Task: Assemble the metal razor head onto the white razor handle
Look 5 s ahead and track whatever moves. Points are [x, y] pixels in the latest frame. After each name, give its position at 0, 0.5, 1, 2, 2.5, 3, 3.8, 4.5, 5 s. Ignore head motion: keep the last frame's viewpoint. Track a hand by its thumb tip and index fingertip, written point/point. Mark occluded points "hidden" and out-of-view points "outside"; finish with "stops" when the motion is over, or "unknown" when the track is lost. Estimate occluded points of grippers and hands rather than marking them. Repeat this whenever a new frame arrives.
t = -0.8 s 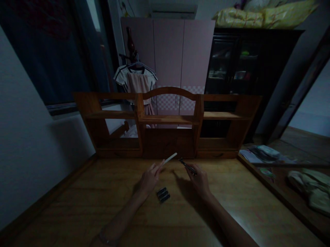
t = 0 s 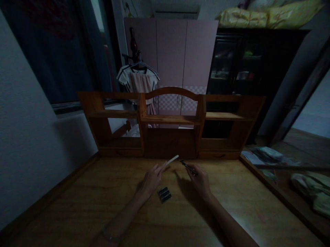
silver and black razor handle: [192, 171] [193, 170] [192, 171] [194, 171] [194, 170] [196, 165] [195, 166] stops
right hand: [189, 169]/[187, 167] [189, 169]/[187, 167] [189, 169]/[187, 167] [190, 169]/[188, 166] [191, 167]/[190, 165] [196, 163]/[195, 164] unknown

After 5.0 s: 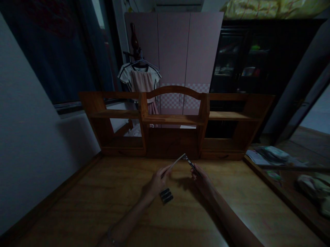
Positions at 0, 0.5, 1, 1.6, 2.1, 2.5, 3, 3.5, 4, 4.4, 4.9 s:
white toothbrush with dark bristles: [171, 167] [148, 199] [150, 208] stops
silver and black razor handle: [195, 169] [196, 170] [195, 169] [194, 171] [195, 171] [196, 171] [190, 175] [187, 178] [187, 182] stops
metal razor head: [166, 196] [166, 196] [166, 196] [168, 195] [168, 195] [167, 195] [167, 166] [176, 173] [175, 177] stops
left hand: [170, 170]/[173, 166] [145, 199]/[145, 206] [160, 194]/[162, 193] [165, 203]/[166, 193] [165, 204]/[167, 193] [169, 190]/[167, 190] [166, 166]/[167, 167] [174, 175]/[175, 176] [174, 180]/[177, 171] stops

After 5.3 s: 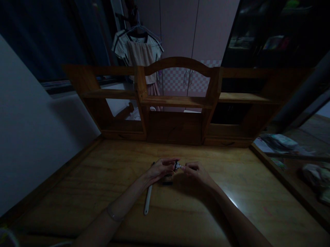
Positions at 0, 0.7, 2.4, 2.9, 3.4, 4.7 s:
metal razor head: [175, 165] [176, 165] [180, 158] [180, 158] [179, 158] [172, 166]
right hand: [183, 167]/[188, 176] [183, 169]/[186, 178] [187, 164]/[187, 168] [187, 164]/[187, 168] [187, 165]/[187, 168] [183, 172]/[182, 173]

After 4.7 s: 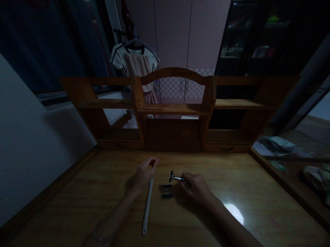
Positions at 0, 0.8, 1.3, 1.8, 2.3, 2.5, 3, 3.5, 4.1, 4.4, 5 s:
white toothbrush with dark bristles: [149, 198] [149, 198] [149, 198] [149, 198] [149, 198] [149, 198] [149, 198] [149, 200] [164, 196] [185, 191] [255, 200]
silver and black razor handle: [185, 181] [186, 182] [185, 182] [185, 182] [185, 182] [185, 182] [189, 177] [189, 175] [206, 181] [244, 192] [285, 202]
clear razor cartridge case: [167, 191] [167, 191] [167, 191] [167, 191] [167, 191] [167, 191] [167, 191] [167, 191] [170, 191] [191, 188] [261, 198]
metal razor head: [171, 176] [171, 177] [170, 178] [171, 178] [170, 178] [170, 178] [175, 172] [177, 167] [196, 168] [234, 177] [269, 185]
left hand: [158, 162]/[158, 163] [163, 167]/[162, 167] [160, 167]/[165, 165] [162, 168]/[165, 168] [163, 169]/[166, 169] [165, 168]/[165, 170] [155, 169]/[156, 169] [149, 206]/[152, 202] [165, 202]/[170, 198] [187, 197]/[187, 192] [263, 210]/[262, 205]
right hand: [183, 183]/[182, 184] [183, 183]/[182, 185] [183, 184]/[182, 186] [182, 184]/[182, 186] [183, 184]/[182, 186] [182, 184]/[181, 186] [184, 178]/[183, 174] [186, 178]/[184, 173] [203, 180]/[203, 177] [240, 188]/[240, 190] [275, 194]/[276, 196]

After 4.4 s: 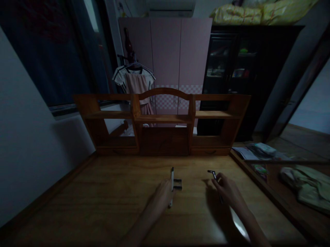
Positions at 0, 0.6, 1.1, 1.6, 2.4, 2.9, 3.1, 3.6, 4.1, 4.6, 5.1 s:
white toothbrush with dark bristles: [172, 185] [224, 187] [219, 185] stops
silver and black razor handle: [218, 183] [249, 190] [251, 188] [251, 191] stops
clear razor cartridge case: [177, 184] [230, 187] [232, 187] [230, 187] [233, 190] stops
metal razor head: [211, 172] [239, 178] stops
left hand: [173, 190]/[174, 187] [230, 194]/[231, 193] [225, 192]/[225, 191] [229, 196]/[226, 190] [150, 170]/[152, 175] [154, 164]/[156, 167] [154, 164]/[155, 167] [159, 169]/[158, 170] [159, 169]/[160, 169] [160, 170]/[160, 171] [160, 172]/[161, 171]
right hand: [214, 179]/[215, 182] [242, 184]/[244, 186] [246, 184]/[247, 183] [231, 188]/[232, 186] unknown

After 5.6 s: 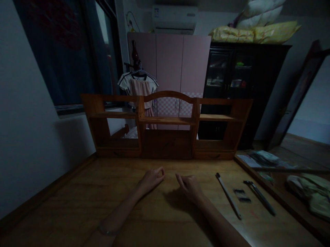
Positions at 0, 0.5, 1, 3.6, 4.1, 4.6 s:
white toothbrush with dark bristles: [227, 193] [227, 193] [227, 193] [227, 193] [169, 182] [163, 186]
silver and black razor handle: [262, 198] [262, 198] [262, 198] [230, 193] [180, 184] [180, 172]
clear razor cartridge case: [242, 196] [242, 196] [242, 196] [242, 196] [174, 186] [165, 188]
metal razor head: [248, 182] [248, 182] [248, 182] [219, 181] [174, 176] [174, 162]
left hand: [165, 176]/[164, 175] [166, 177]/[164, 177] [167, 177]/[164, 177] [183, 186]/[185, 181] [172, 193]/[176, 186] unknown
right hand: [178, 176]/[180, 188] [179, 176]/[181, 188] [178, 176]/[181, 188] [228, 194]/[227, 190] [178, 187]/[178, 184] [179, 174]/[179, 171]

